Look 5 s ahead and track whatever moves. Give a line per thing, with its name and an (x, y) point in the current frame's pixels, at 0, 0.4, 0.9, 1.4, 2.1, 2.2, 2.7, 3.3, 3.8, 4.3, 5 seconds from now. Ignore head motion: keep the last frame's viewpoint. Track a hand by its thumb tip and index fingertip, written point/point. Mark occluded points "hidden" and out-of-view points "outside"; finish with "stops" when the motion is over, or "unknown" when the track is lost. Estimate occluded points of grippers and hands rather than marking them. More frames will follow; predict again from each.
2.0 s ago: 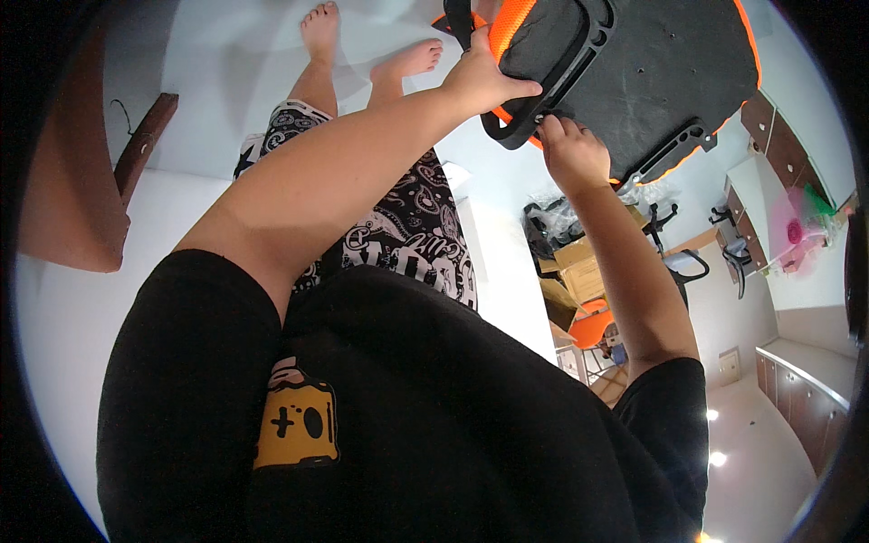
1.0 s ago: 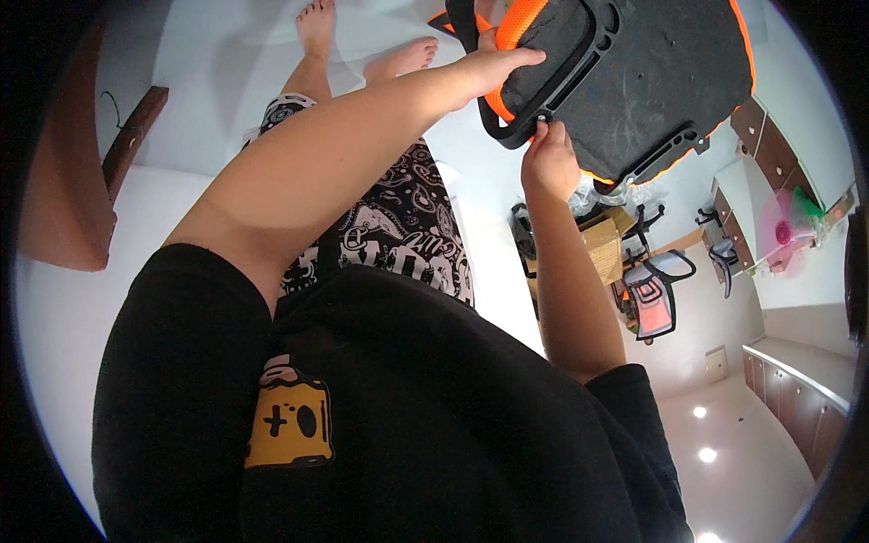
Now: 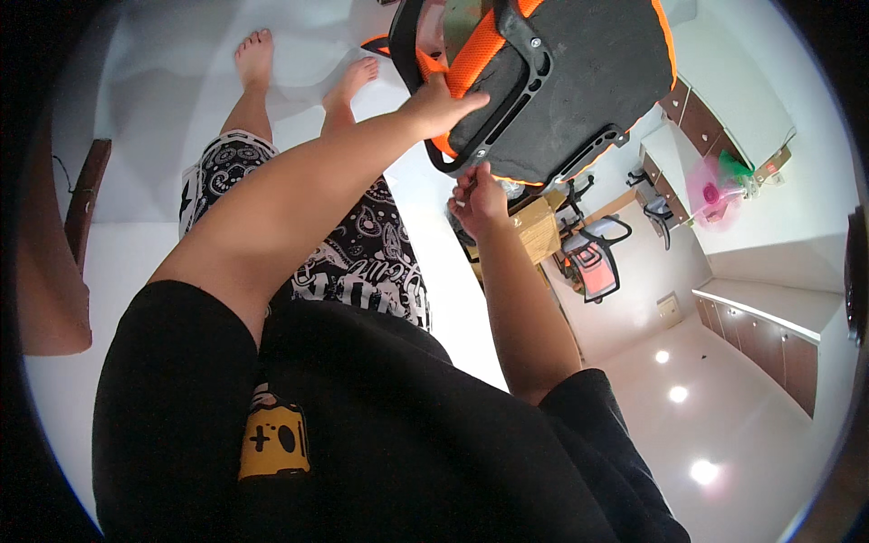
black and orange chair seat with armrests: (570, 81) (540, 70) (495, 76) (489, 79) (548, 65) (551, 66) (564, 70) (564, 76) (573, 84) (532, 89) (521, 118)
small metal hex key: (481, 160) (499, 16) outside outside (501, 40) (509, 51) (516, 59) hidden hidden (441, 116) (452, 176)
left hand: (486, 96)/(445, 71) outside outside outside (486, 10)/(473, 14) outside/(485, 15) (506, 5)/(488, 23) (481, 42)/(481, 58) outside outside (462, 39)/(436, 38)
right hand: (487, 158)/(469, 168) (501, 25)/(506, 24) outside outside (504, 44)/(492, 55) (507, 51)/(492, 69) (518, 58)/(506, 69) (499, 90)/(489, 84) (476, 76)/(455, 65) (444, 115)/(420, 118) (453, 176)/(443, 184)

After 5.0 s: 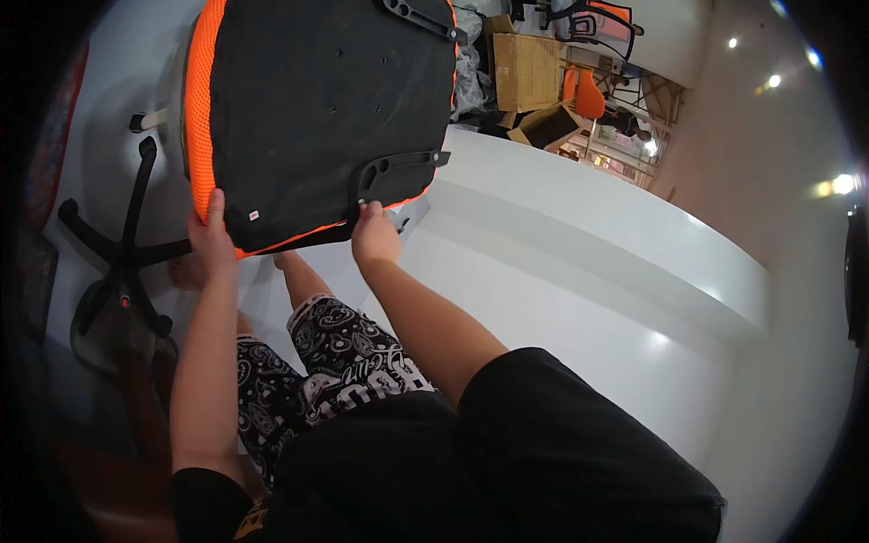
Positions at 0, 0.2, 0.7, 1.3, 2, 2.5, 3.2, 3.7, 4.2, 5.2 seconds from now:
black and orange chair seat with armrests: (333, 109) (332, 108) (309, 107) (302, 104) (285, 110) (268, 149) (239, 173) (239, 179) (235, 195) (279, 176)
small metal hex key: (364, 205) (375, 200) hidden hidden hidden (311, 219) (351, 122) (353, 114) (349, 117) (417, 123)
left hand: (210, 186)/(212, 191) (229, 200)/(226, 205) (248, 199)/(234, 203) (258, 195)/(237, 203) (264, 200)/(238, 206) (225, 212)/(168, 196) (235, 206)/(132, 155) (231, 194)/(132, 141) (227, 201)/(127, 150) (137, 215)/(129, 210)
right hand: (362, 207)/(368, 215) (376, 200)/(380, 207) (381, 191)/(384, 198) (387, 191)/(393, 194) (395, 188)/(388, 192) (313, 223)/(306, 241) (357, 125)/(357, 120) (356, 114)/(357, 110) (355, 122)/(362, 112) (416, 126)/(420, 124)

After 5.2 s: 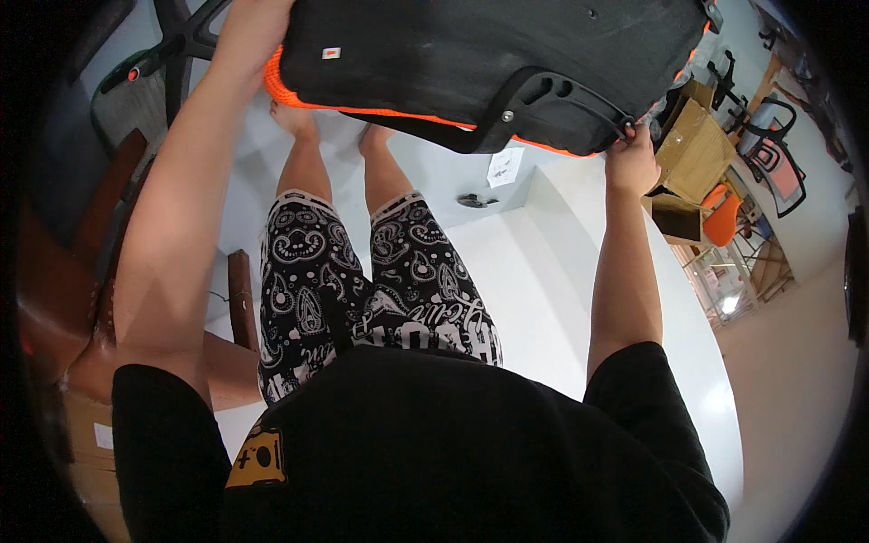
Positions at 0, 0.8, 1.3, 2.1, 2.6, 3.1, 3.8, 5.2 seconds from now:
black and orange chair seat with armrests: (496, 48) (439, 20) (342, 52) (310, 87) (313, 93) (308, 97) (317, 18) (291, 24)
small metal hex key: (627, 129) (615, 158) (605, 179) outside outside outside hidden outside
left hand: outside outside (251, 68)/(177, 56) (193, 35)/(131, 31) (200, 34)/(137, 30) (199, 36)/(133, 36) (200, 44)/(152, 36) (225, 54)/(167, 41)
right hand: (625, 132)/(629, 133) (642, 161)/(640, 169) (614, 178)/(597, 185) outside outside outside outside outside

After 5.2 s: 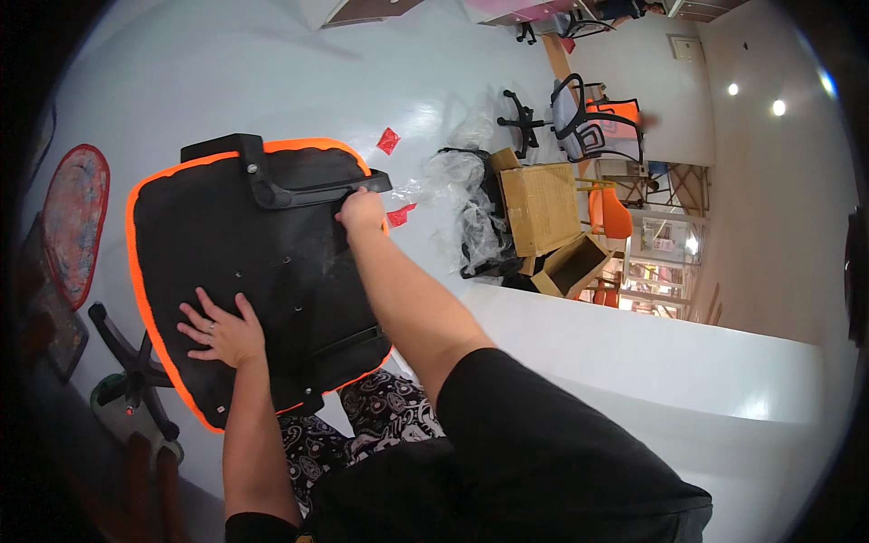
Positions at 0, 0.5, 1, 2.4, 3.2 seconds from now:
black and orange chair seat with armrests: (265, 271) (255, 276) hidden hidden (256, 293)
small metal hex key: (358, 190) hidden hidden (331, 209) hidden
right hand: (356, 192)/(357, 198) (356, 211)/(354, 204) (347, 216)/(348, 202) (333, 208)/(331, 197) (350, 189)/(359, 205)

